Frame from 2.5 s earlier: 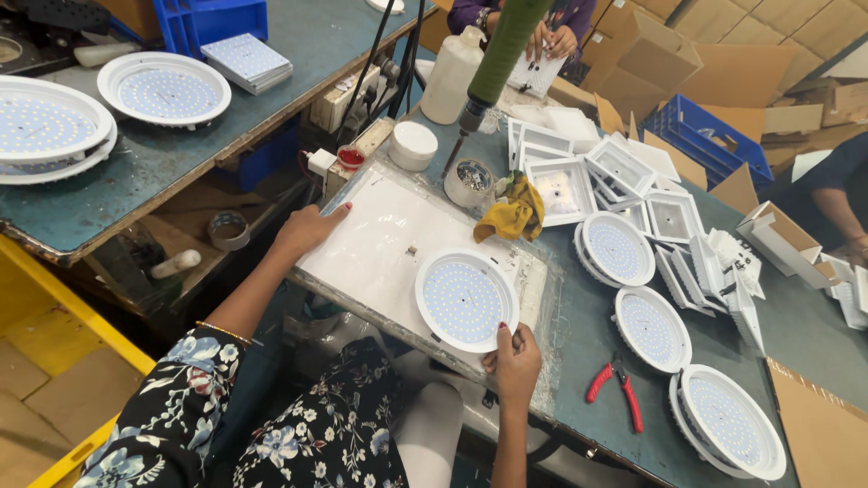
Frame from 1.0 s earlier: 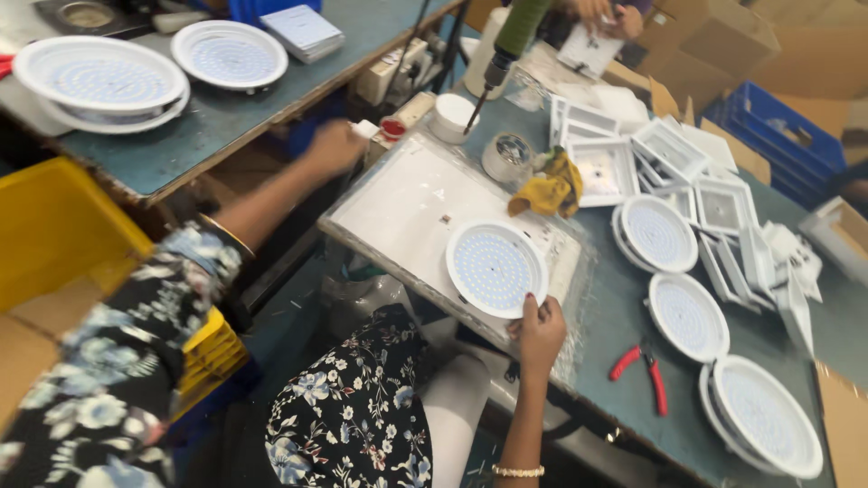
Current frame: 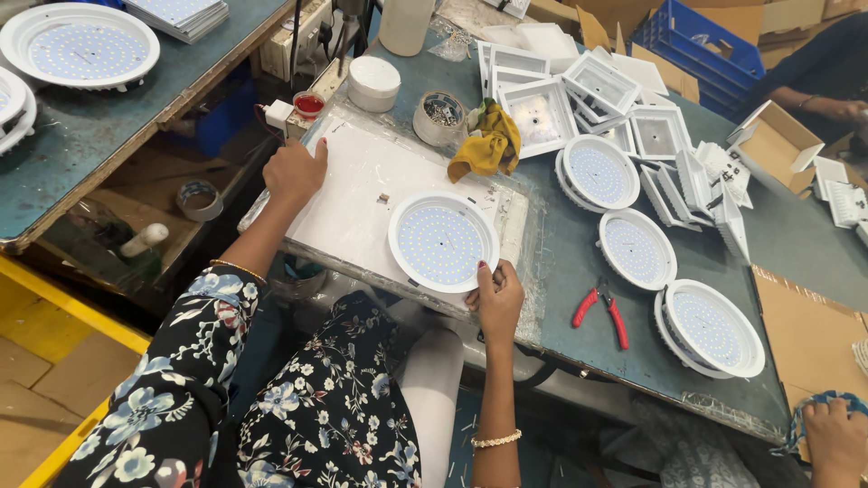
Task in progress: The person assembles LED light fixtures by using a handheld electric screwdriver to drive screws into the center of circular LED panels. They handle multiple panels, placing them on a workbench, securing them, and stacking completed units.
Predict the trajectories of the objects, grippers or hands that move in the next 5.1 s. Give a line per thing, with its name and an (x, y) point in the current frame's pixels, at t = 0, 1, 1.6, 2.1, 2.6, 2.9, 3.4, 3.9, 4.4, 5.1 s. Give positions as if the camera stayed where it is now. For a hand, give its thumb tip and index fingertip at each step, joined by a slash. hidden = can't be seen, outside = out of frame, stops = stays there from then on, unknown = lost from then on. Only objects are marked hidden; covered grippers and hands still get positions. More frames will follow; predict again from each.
round white LED panel: (443, 241) (440, 245) (454, 258) (460, 252) (458, 259) (451, 251) (442, 257) (430, 266) stops
left hand: (324, 142)/(296, 157) (326, 149)/(299, 142) (331, 151)/(300, 145) (331, 157)/(295, 146) (341, 161)/(305, 145) (335, 159)/(302, 146) (336, 161)/(305, 152) (360, 154)/(365, 143) (503, 196)/(505, 192) (496, 194)/(498, 192)
right hand: (482, 265)/(478, 265) (480, 262)/(477, 262) (476, 263)/(476, 269) (483, 238)/(488, 244) (492, 273)/(498, 275) (487, 268)/(491, 268) (482, 276)/(481, 274) (485, 271)/(482, 268) stops

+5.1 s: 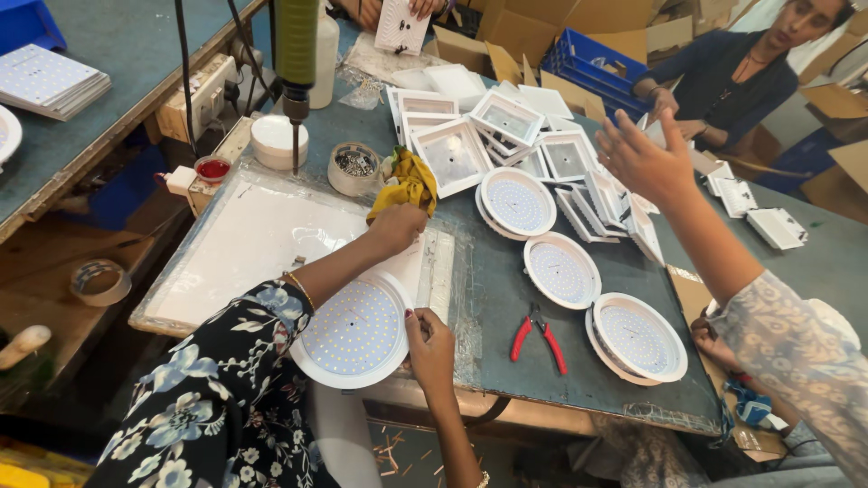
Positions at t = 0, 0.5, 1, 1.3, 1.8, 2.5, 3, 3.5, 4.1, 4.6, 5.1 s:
green electric screwdriver: (297, 47) (297, 47) outside outside (423, 164) (430, 229) (370, 237) (338, 205) (300, 193) (269, 209) (386, 257)
left hand: (415, 231)/(417, 228) (325, 246)/(320, 240) (247, 255)/(256, 254) (255, 261)/(254, 260) (290, 299)/(292, 285) (375, 326)/(366, 299) (362, 312)/(352, 271) (389, 207)/(384, 146) (280, 155)/(283, 147) (245, 177)/(252, 188) (437, 238)/(422, 214)
right hand: (410, 314)/(403, 319) (425, 299)/(418, 301) outside outside (596, 137)/(567, 160) (557, 209)/(455, 206) (509, 169)/(433, 194) (418, 121)/(381, 135) (332, 474)/(339, 476) (490, 480)/(487, 486) unknown

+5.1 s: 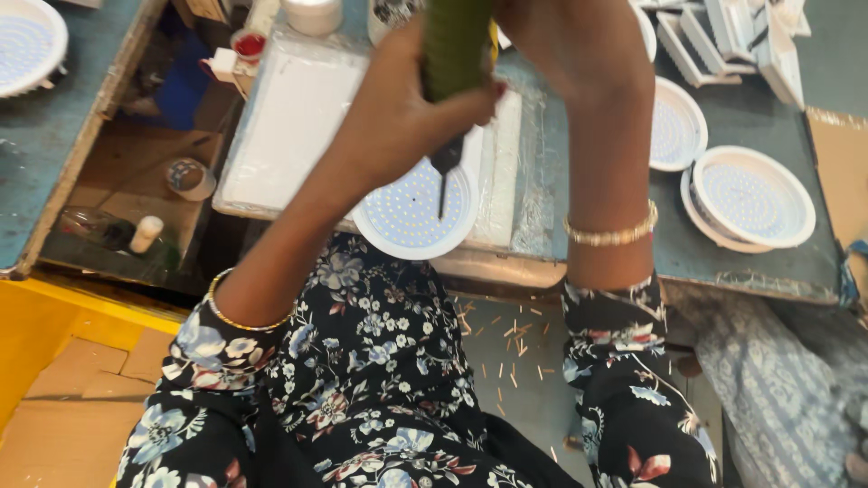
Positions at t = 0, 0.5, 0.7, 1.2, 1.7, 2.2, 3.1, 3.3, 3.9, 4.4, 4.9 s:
green electric screwdriver: (456, 57) (506, 28) (528, 13) (507, 18) (498, 10) (491, 10) outside outside (482, 14) outside outside
left hand: (503, 94)/(482, 67) (410, 249)/(425, 180) (413, 251)/(418, 183) (418, 250)/(409, 183) (419, 241)/(412, 183) (421, 240)/(402, 185) (424, 237)/(402, 186) (425, 237)/(402, 186) (426, 235)/(401, 185) (451, 120)/(452, 118) (466, 102)/(466, 107)

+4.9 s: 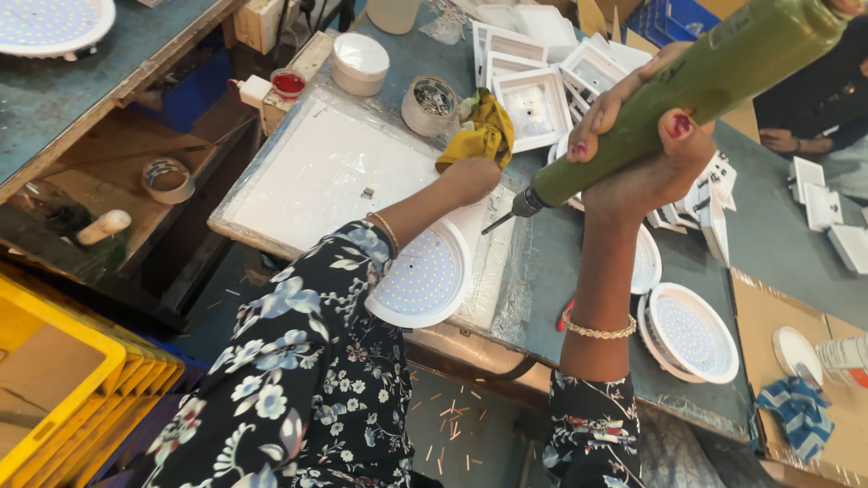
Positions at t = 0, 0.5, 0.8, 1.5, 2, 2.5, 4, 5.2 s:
green electric screwdriver: (678, 98) (662, 101) (661, 134) (618, 154) (576, 193) (568, 227) (607, 200) (610, 150)
left hand: (485, 181)/(484, 185) (489, 185)/(492, 178) (466, 209)/(459, 202) (436, 269)/(431, 245) (418, 283)/(438, 232) (410, 303)/(432, 247) (413, 305)/(434, 247) (448, 240)/(443, 223)
right hand: (681, 116)/(647, 81) (674, 122)/(637, 89) (719, 130)/(668, 100) (720, 137)/(641, 97) (623, 197)/(591, 157) (596, 237)/(577, 193) (686, 186)/(641, 172) (652, 110)/(625, 121)

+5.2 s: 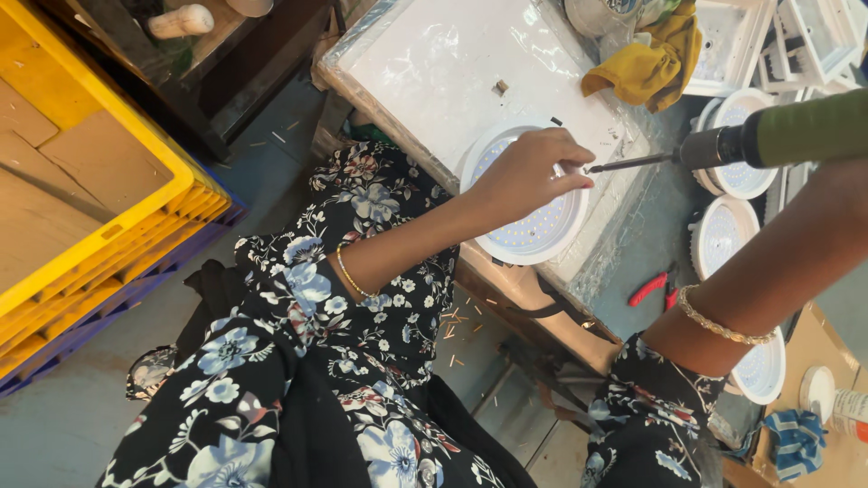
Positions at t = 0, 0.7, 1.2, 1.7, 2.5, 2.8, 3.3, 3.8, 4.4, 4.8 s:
green electric screwdriver: (800, 136) (834, 162) outside outside outside outside outside outside outside outside
left hand: (590, 186)/(589, 163) (577, 206)/(570, 200) (562, 223)/(562, 213) (562, 223)/(565, 223) (570, 229)/(564, 219) (565, 230)/(558, 221) (565, 230)/(555, 223) (563, 232)/(554, 224) (567, 230)/(561, 222) (571, 199)/(577, 153)
right hand: outside/(846, 104) outside outside outside outside outside outside outside outside outside

